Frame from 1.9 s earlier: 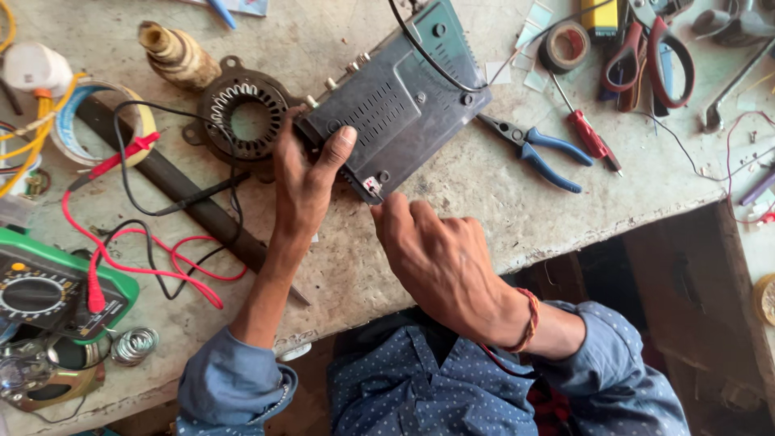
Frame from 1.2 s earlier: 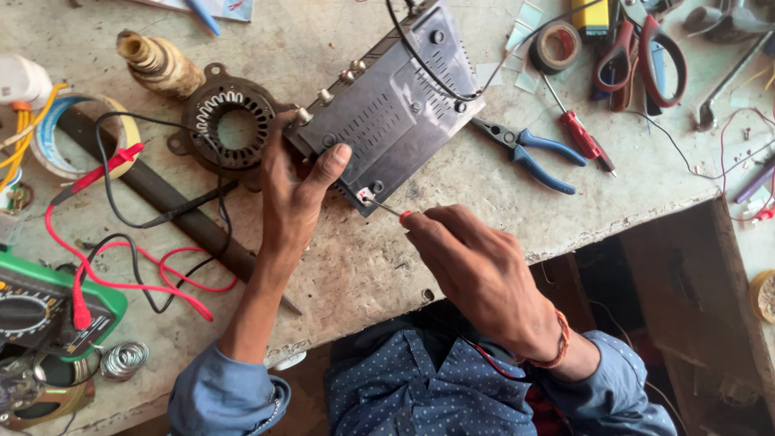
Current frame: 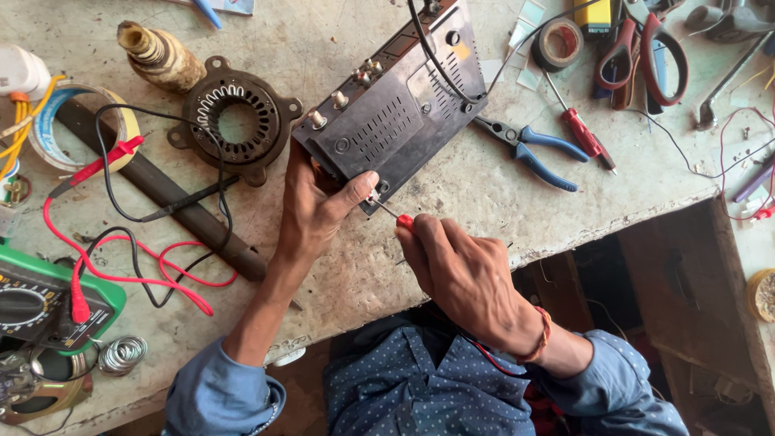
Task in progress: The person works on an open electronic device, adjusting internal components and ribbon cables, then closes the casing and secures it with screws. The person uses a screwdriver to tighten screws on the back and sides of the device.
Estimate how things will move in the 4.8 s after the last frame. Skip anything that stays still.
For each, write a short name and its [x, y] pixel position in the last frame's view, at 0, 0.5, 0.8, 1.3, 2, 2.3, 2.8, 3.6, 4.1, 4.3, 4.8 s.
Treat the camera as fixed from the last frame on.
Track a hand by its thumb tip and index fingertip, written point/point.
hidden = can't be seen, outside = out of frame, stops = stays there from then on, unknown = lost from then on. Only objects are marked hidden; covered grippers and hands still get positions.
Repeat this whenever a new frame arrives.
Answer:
black set-top box: [391, 107] [391, 107] [390, 107] [393, 109] [394, 102] [392, 94] [408, 95] [442, 124] [431, 125] [424, 123] [422, 123]
red-handled screwdriver: [406, 222] [402, 223] [399, 224] [406, 217] [439, 265] [365, 262] [388, 246] hidden hidden hidden hidden
left hand: [372, 176]/[341, 123] [370, 177]/[341, 132] [370, 175]/[340, 131] [373, 174]/[344, 132] [365, 161]/[335, 106] [347, 149]/[321, 89] [358, 163]/[330, 109] [392, 202]/[392, 149] [365, 196]/[380, 151] [365, 195]/[373, 153] [360, 196]/[368, 151]
right hand: [398, 242]/[411, 225] [402, 247]/[408, 221] [392, 244]/[407, 227] [390, 238]/[404, 202] [402, 269]/[429, 256] [345, 280]/[355, 263] [330, 266]/[309, 251] [404, 230]/[401, 214] [376, 217]/[364, 188] [361, 213]/[359, 196] [369, 218]/[352, 190]

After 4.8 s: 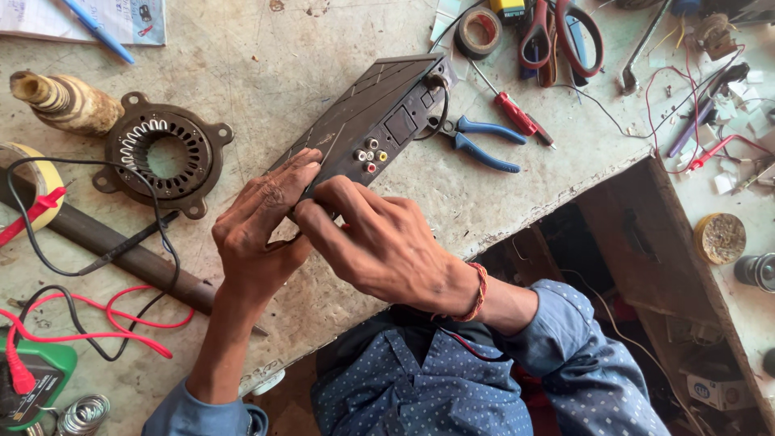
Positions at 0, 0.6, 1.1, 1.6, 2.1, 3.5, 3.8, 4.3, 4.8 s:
black set-top box: [361, 127] [363, 127] [361, 126] [353, 123] [351, 122] [353, 122] [344, 129] [337, 123] [338, 122]
left hand: [314, 210]/[311, 164] [308, 210]/[305, 163] [305, 205]/[302, 162] [318, 200]/[275, 165] [314, 196]/[274, 182] [296, 202]/[286, 195] [289, 204]/[262, 191] [294, 212]/[257, 184] [292, 202]/[256, 183]
right hand: [324, 231]/[299, 206] [312, 229]/[294, 189] [287, 224]/[305, 206] [371, 256]/[353, 242] [369, 263]/[359, 254] [306, 277]/[275, 217] [256, 250]/[295, 225] [295, 249]/[309, 224] [280, 261]/[299, 223]

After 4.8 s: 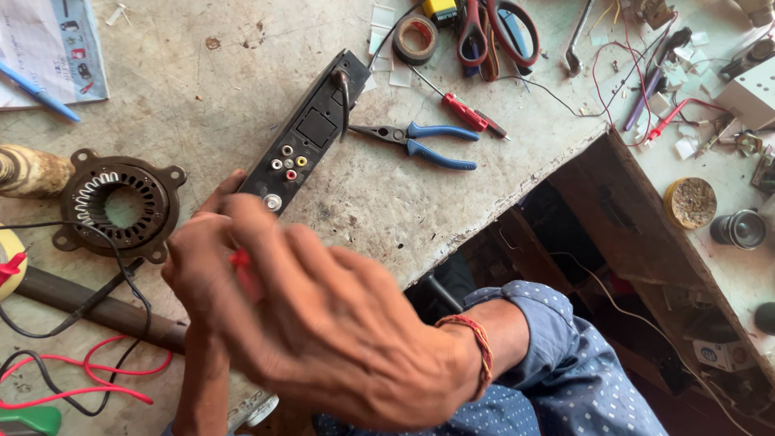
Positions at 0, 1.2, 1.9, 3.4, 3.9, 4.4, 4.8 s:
black set-top box: [294, 145] [297, 150] [294, 134] [309, 187] stops
red-handled screwdriver: [242, 263] [241, 249] [313, 282] hidden [487, 189] [437, 182] [436, 176]
left hand: [260, 230]/[220, 217] [231, 230]/[224, 217] [262, 207]/[221, 157] [289, 284]/[300, 216] [336, 273]/[318, 220] [384, 193]/[385, 132] [385, 190]/[384, 130]
right hand: [231, 296]/[245, 256] [272, 314]/[248, 254] [294, 323]/[315, 287] [336, 354]/[338, 340] [444, 187]/[445, 180] [408, 179]/[409, 171] [407, 172]/[407, 173]

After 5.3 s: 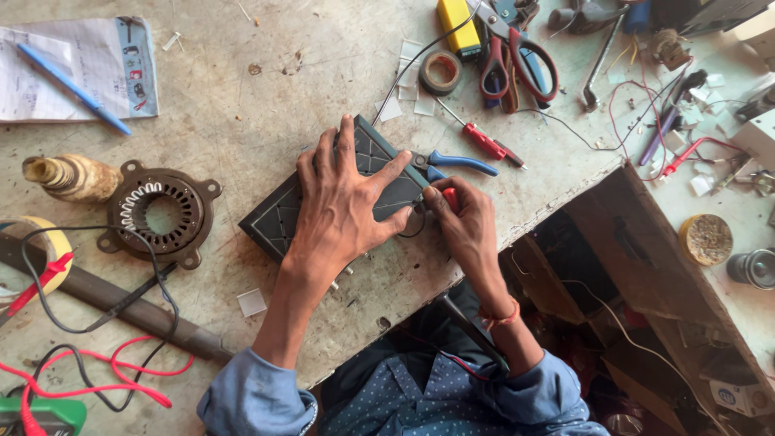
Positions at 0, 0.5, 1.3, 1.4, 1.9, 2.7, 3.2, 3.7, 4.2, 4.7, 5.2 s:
red-handled screwdriver: [451, 197] [437, 205] [442, 204] [443, 201] [493, 192] [479, 214] [478, 217] [473, 224] [472, 215] stops
right hand: [424, 187]/[428, 190] [421, 199]/[423, 193] [426, 197]/[428, 197] [428, 193]/[430, 196] [482, 184]/[477, 179] [497, 220]/[498, 212] [495, 225]/[497, 216] [470, 236]/[490, 220] [472, 220]/[483, 212] [475, 213]/[476, 204] [484, 206]/[473, 202]

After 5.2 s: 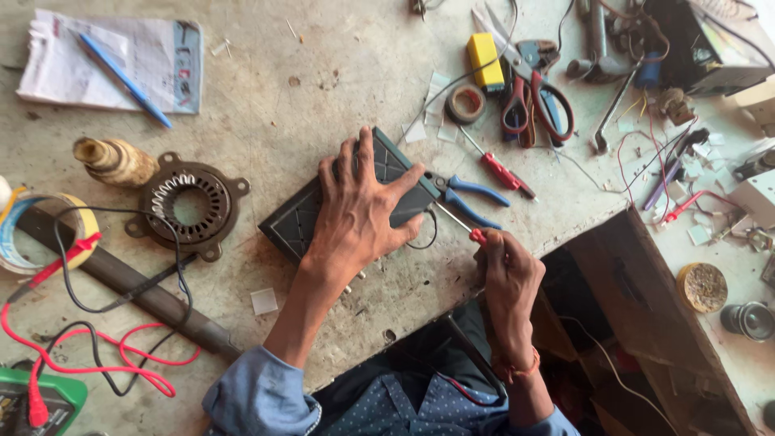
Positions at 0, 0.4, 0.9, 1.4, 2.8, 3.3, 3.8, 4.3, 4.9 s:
black set-top box: [349, 208] [350, 210] [359, 197] [361, 201] [357, 204] [356, 202] [355, 203] [354, 202] [311, 178]
left hand: [419, 218]/[418, 166] [417, 218]/[418, 165] [434, 212]/[431, 156] [432, 211]/[428, 155] [428, 213]/[427, 159] [429, 213]/[427, 159] [424, 214]/[424, 159] [425, 213]/[423, 157] [367, 166]/[349, 119]

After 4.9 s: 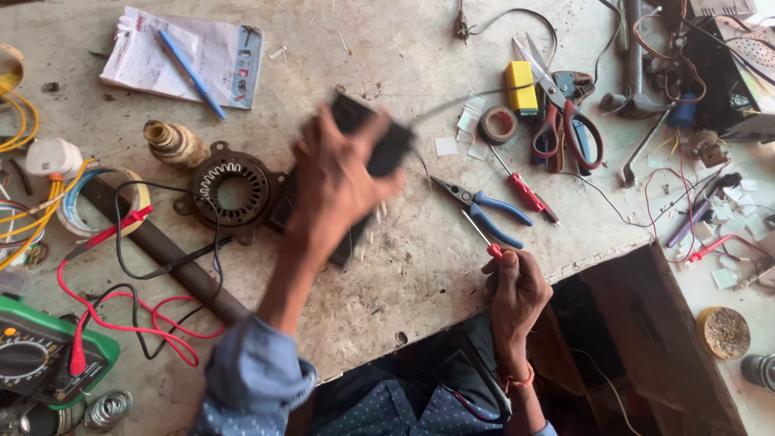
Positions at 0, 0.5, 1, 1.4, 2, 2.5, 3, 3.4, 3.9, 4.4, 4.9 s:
black set-top box: [343, 179] [392, 51] [441, 38] [441, 38] [441, 38] [441, 38] [441, 38] [442, 32] [363, 52] [388, 140] [407, 148]
red-handled screwdriver: [495, 251] [491, 254] [485, 253] [477, 247] [443, 248] stops
long dark metal file: [176, 260] [176, 260] [176, 260] [176, 260] [176, 260] [176, 260] [176, 260] [176, 260] [176, 260] [199, 248] [217, 238]
left hand: [395, 175]/[384, 129] outside [395, 154]/[398, 136] [394, 171]/[393, 169] [416, 188]/[415, 194] [359, 131]/[369, 145] [453, 129]/[466, 45] [470, 81]/[488, 49] [306, 1]/[317, 5] [312, 127]/[319, 135] [346, 143]/[345, 163]
right hand: [510, 250]/[497, 250] [500, 255]/[490, 255] [494, 254]/[487, 254] [478, 250]/[487, 240] [419, 189]/[415, 175] [442, 200]/[438, 195] [395, 261]/[374, 243] [393, 265]/[372, 247] [390, 260]/[374, 243] [401, 237]/[404, 231] [428, 173]/[431, 163]

